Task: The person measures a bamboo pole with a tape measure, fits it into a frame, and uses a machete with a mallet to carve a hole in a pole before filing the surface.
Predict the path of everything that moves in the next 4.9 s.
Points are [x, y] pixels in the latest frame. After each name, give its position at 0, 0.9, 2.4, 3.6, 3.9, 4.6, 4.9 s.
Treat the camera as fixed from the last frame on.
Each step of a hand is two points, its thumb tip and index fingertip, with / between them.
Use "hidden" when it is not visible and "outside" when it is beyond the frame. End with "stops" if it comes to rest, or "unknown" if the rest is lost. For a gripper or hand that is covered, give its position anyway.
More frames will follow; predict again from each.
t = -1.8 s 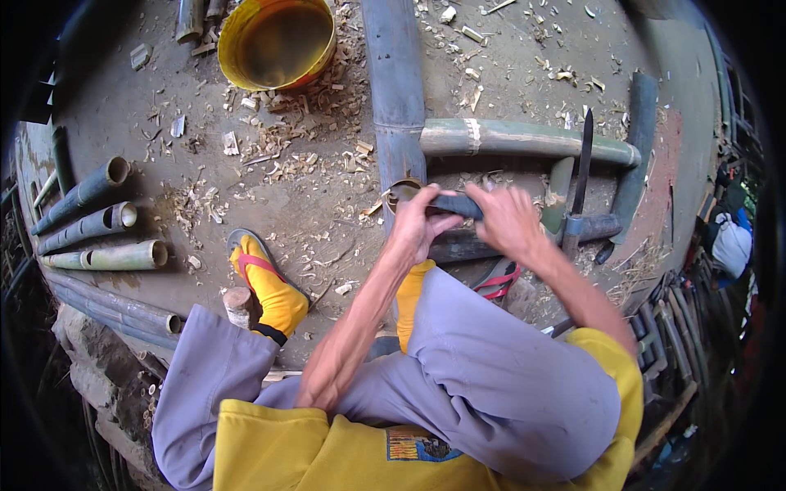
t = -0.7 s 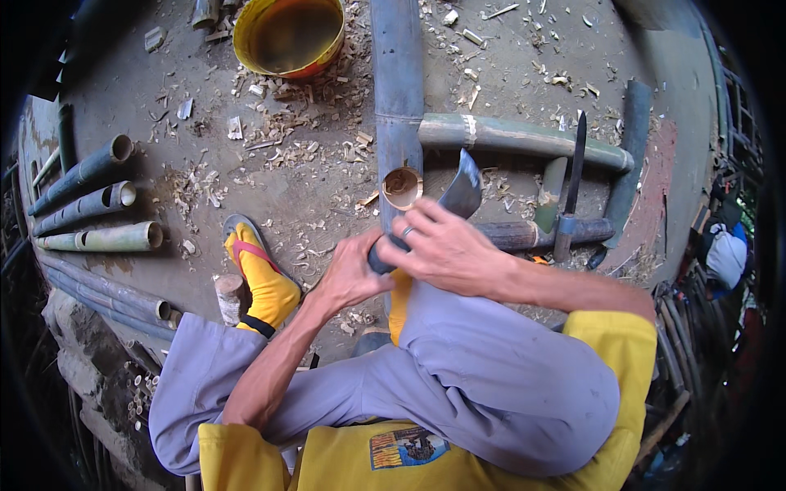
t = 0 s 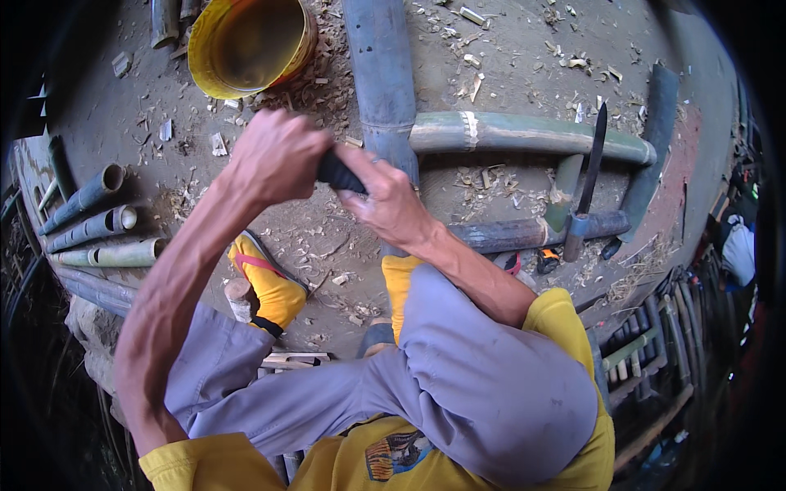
curved carving knife with dark wrapped handle: [350, 176] [374, 216] [382, 175] [408, 266] [348, 230] [337, 248] [435, 238]
left hand: [305, 166]/[308, 157] [325, 215]/[332, 201] [332, 162]/[333, 155] [411, 296]/[391, 274] [325, 272]/[319, 246] [345, 284]/[326, 276] [438, 278]/[422, 241]
right hand: [338, 197]/[335, 157] [373, 231]/[357, 203] [364, 188]/[361, 155] [403, 274]/[389, 277] [344, 247]/[325, 245] [382, 267]/[379, 222] [444, 275]/[451, 236]

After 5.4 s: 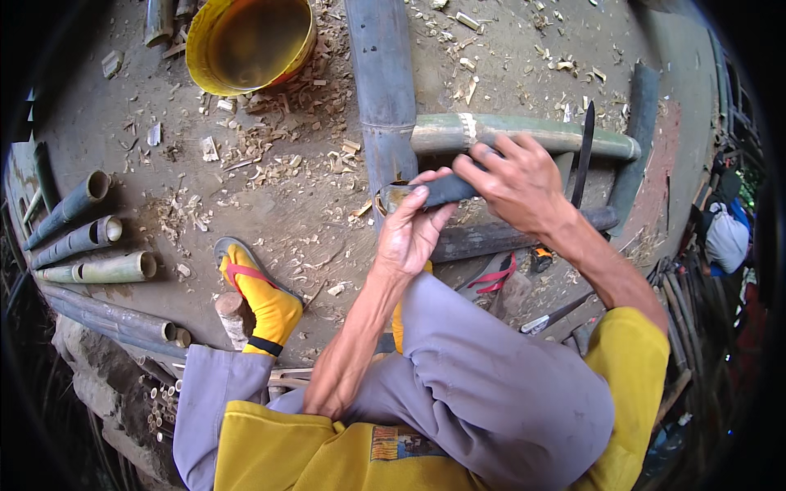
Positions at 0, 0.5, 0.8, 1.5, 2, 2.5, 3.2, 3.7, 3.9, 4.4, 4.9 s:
curved carving knife with dark wrapped handle: [440, 191] [448, 212] [426, 200] [439, 247] [450, 230] [395, 253] [422, 142] [422, 214] [385, 251] [335, 207] [349, 240]
left hand: [416, 189]/[429, 176] [438, 195]/[452, 206] [404, 194]/[424, 179] [427, 225]/[432, 241] [436, 218]/[455, 216] [395, 221]/[400, 245] [398, 180]/[424, 167] [404, 276]/[391, 247] [376, 299]/[364, 279] [289, 220]/[288, 201] [330, 276]/[318, 259]
right hand: [471, 179]/[463, 165] [482, 241]/[486, 217] [463, 186]/[460, 174] [452, 273]/[453, 254] [492, 241]/[471, 217] [389, 285]/[408, 267] [434, 158]/[423, 144] [422, 269]/[409, 237] [379, 281]/[362, 273] [323, 224]/[307, 191] [340, 261]/[316, 252]

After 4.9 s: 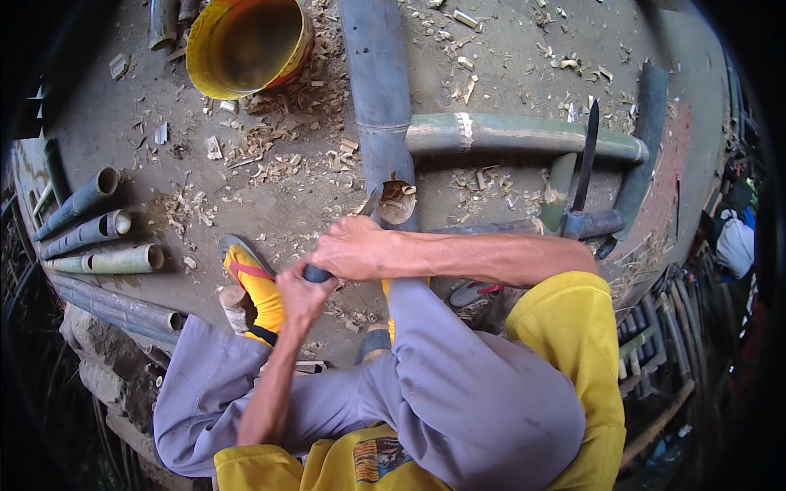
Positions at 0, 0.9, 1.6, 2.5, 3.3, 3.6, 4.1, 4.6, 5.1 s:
curved carving knife with dark wrapped handle: [348, 239] [331, 218] [341, 212] [329, 224] [394, 267] [353, 243] [362, 177] [430, 243] [436, 189]
left hand: [329, 275]/[318, 258] [294, 239]/[289, 222] [295, 224]/[296, 205] [288, 243]/[284, 228] [393, 307]/[375, 288] [339, 281]/[328, 262] [316, 186]/[315, 174] [432, 275]/[417, 246] [417, 184]/[428, 171]
right hand: [338, 260]/[315, 251] [323, 235]/[302, 215] [328, 224]/[311, 208] [319, 247]/[309, 219] [390, 285]/[378, 285] [346, 264]/[332, 260] [351, 196]/[353, 170] [436, 276]/[441, 238] [470, 175]/[462, 165]

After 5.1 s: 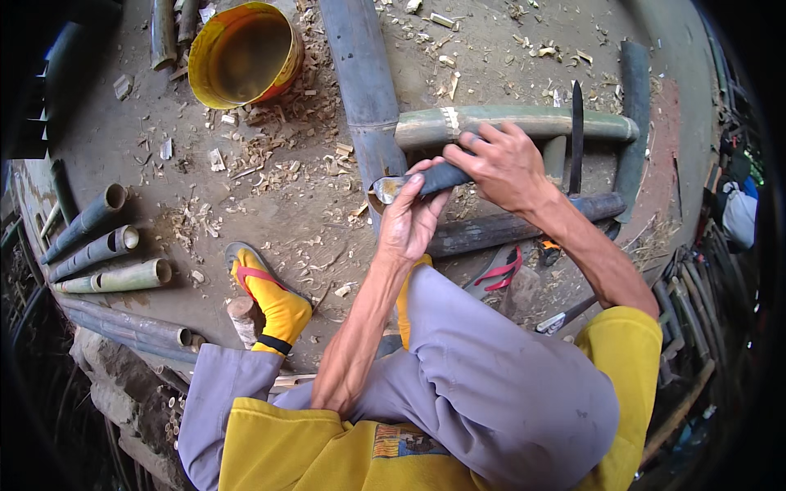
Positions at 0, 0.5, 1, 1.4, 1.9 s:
curved carving knife with dark wrapped handle: [430, 180] [440, 208] [445, 173] [449, 215] [447, 212]
left hand: [411, 177]/[421, 164] [432, 193]/[444, 202] [416, 183]/[429, 166] [429, 202]/[446, 212] [432, 205]/[450, 200]
right hand: [461, 165]/[452, 155] [471, 231]/[473, 210] [457, 153]/[454, 144] [482, 224]/[474, 211] [501, 208]/[481, 188]

